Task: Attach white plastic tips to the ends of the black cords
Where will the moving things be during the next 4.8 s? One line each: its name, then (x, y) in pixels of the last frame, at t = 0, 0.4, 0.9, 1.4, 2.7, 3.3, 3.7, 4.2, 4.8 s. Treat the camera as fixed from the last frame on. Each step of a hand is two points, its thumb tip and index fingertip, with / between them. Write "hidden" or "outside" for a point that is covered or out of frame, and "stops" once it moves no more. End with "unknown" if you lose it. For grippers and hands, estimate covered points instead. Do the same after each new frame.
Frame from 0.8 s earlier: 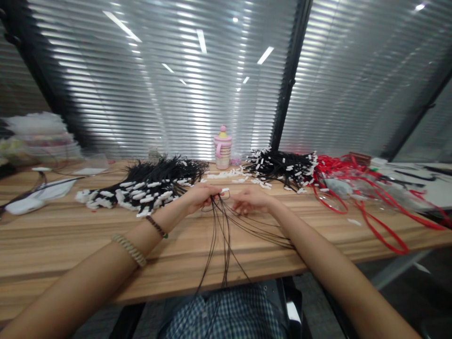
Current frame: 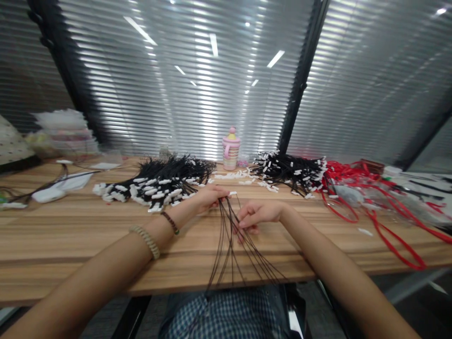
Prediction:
small white plastic tip: (233, 193) (227, 185) (228, 193) (227, 194) (234, 197) (237, 189) (238, 198) (236, 204) (232, 202)
left hand: (234, 193)/(230, 197) (229, 185)/(227, 190) (226, 192)/(226, 198) (227, 192)/(226, 200) (235, 196)/(230, 206) (235, 190)/(234, 200) (238, 197)/(234, 207) (238, 203)/(231, 212) (235, 200)/(232, 208)
right hand: (239, 227)/(238, 237) (242, 214)/(237, 219) (236, 211)/(242, 215) (236, 206)/(242, 212) (231, 209)/(232, 216) (227, 207)/(226, 208) (233, 204)/(232, 201) (239, 208)/(243, 211) (231, 208)/(232, 216)

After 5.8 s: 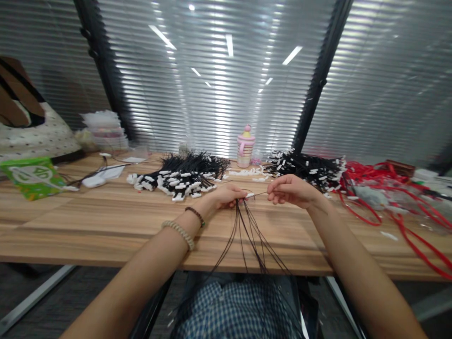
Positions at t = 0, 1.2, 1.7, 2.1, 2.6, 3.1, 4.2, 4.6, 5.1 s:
right hand: (272, 193)/(268, 193) (307, 163)/(304, 164) (260, 193)/(260, 198) (258, 196)/(258, 202) (258, 196)/(257, 203) (257, 196)/(258, 202) (257, 200)/(257, 202) (255, 197)/(254, 198) (253, 199)/(251, 200)

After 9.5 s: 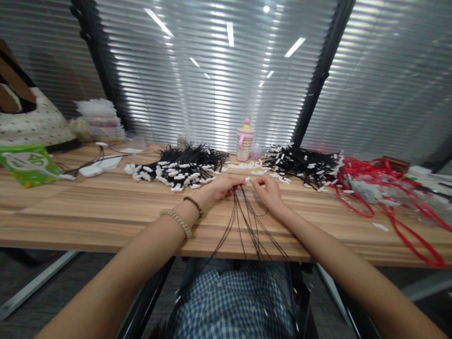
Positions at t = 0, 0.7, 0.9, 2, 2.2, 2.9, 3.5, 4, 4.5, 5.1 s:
small white plastic tip: (247, 179) (249, 181) (249, 181) (243, 164) (247, 172) (247, 187) (247, 182) stops
left hand: (248, 181)/(245, 185) (250, 182)/(248, 187) (250, 183)/(249, 187) (241, 165)/(242, 169) (246, 173)/(246, 177) (250, 185)/(243, 191) (248, 183)/(245, 188) stops
right hand: (255, 183)/(254, 187) (253, 185)/(255, 188) (253, 185)/(255, 188) (259, 194)/(255, 195) (258, 194)/(251, 189) (248, 190)/(248, 191) (242, 193)/(243, 198) (244, 198)/(247, 194) (265, 182)/(257, 178) (282, 160)/(277, 160)

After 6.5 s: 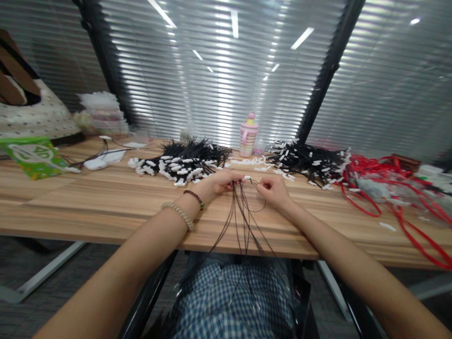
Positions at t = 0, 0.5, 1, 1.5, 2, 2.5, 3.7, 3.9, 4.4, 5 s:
small white plastic tip: (247, 177) (248, 178) (245, 174) (246, 174) (246, 174) (246, 174) (250, 181) (250, 178) (245, 161) (254, 184)
left hand: (249, 177)/(245, 182) (249, 177)/(247, 181) (246, 174)/(243, 177) (248, 173)/(243, 178) (249, 174)/(243, 178) (249, 174)/(243, 178) (253, 181)/(245, 186) (252, 178)/(246, 183) (245, 162)/(244, 166) (255, 184)/(247, 192)
right hand: (260, 186)/(261, 193) (258, 188)/(260, 195) (257, 188)/(256, 192) (258, 186)/(257, 191) (257, 186)/(257, 191) (257, 186)/(257, 191) (255, 186)/(256, 191) (254, 185)/(253, 189) (256, 189)/(254, 190) (264, 176)/(259, 173)

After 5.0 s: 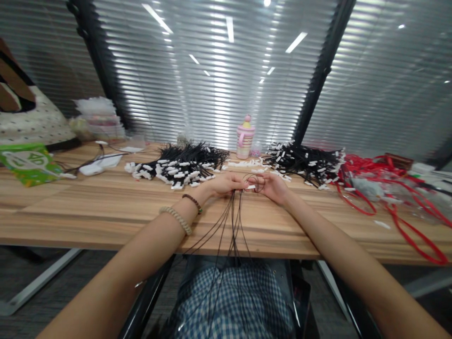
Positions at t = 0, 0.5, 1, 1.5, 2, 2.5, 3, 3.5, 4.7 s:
bunch of thin black cords: (234, 217) (234, 216) (234, 214) (239, 214) (237, 213) (236, 207) (234, 192) (234, 188) (234, 182)
small white plastic tip: (251, 186) hidden hidden hidden (245, 179) (240, 172) (241, 168) stops
left hand: (252, 186)/(244, 194) (251, 184)/(244, 191) (248, 182)/(244, 187) (250, 180)/(245, 185) (247, 178)/(244, 183) (243, 172)/(241, 176) (242, 165)/(240, 172) stops
right hand: (261, 178)/(256, 175) (248, 189)/(245, 190) (242, 188)/(241, 189) (246, 184)/(245, 184) (275, 161)/(274, 163) (287, 157)/(288, 157) (244, 176)/(242, 177) (244, 175)/(241, 178) (245, 170)/(244, 176)

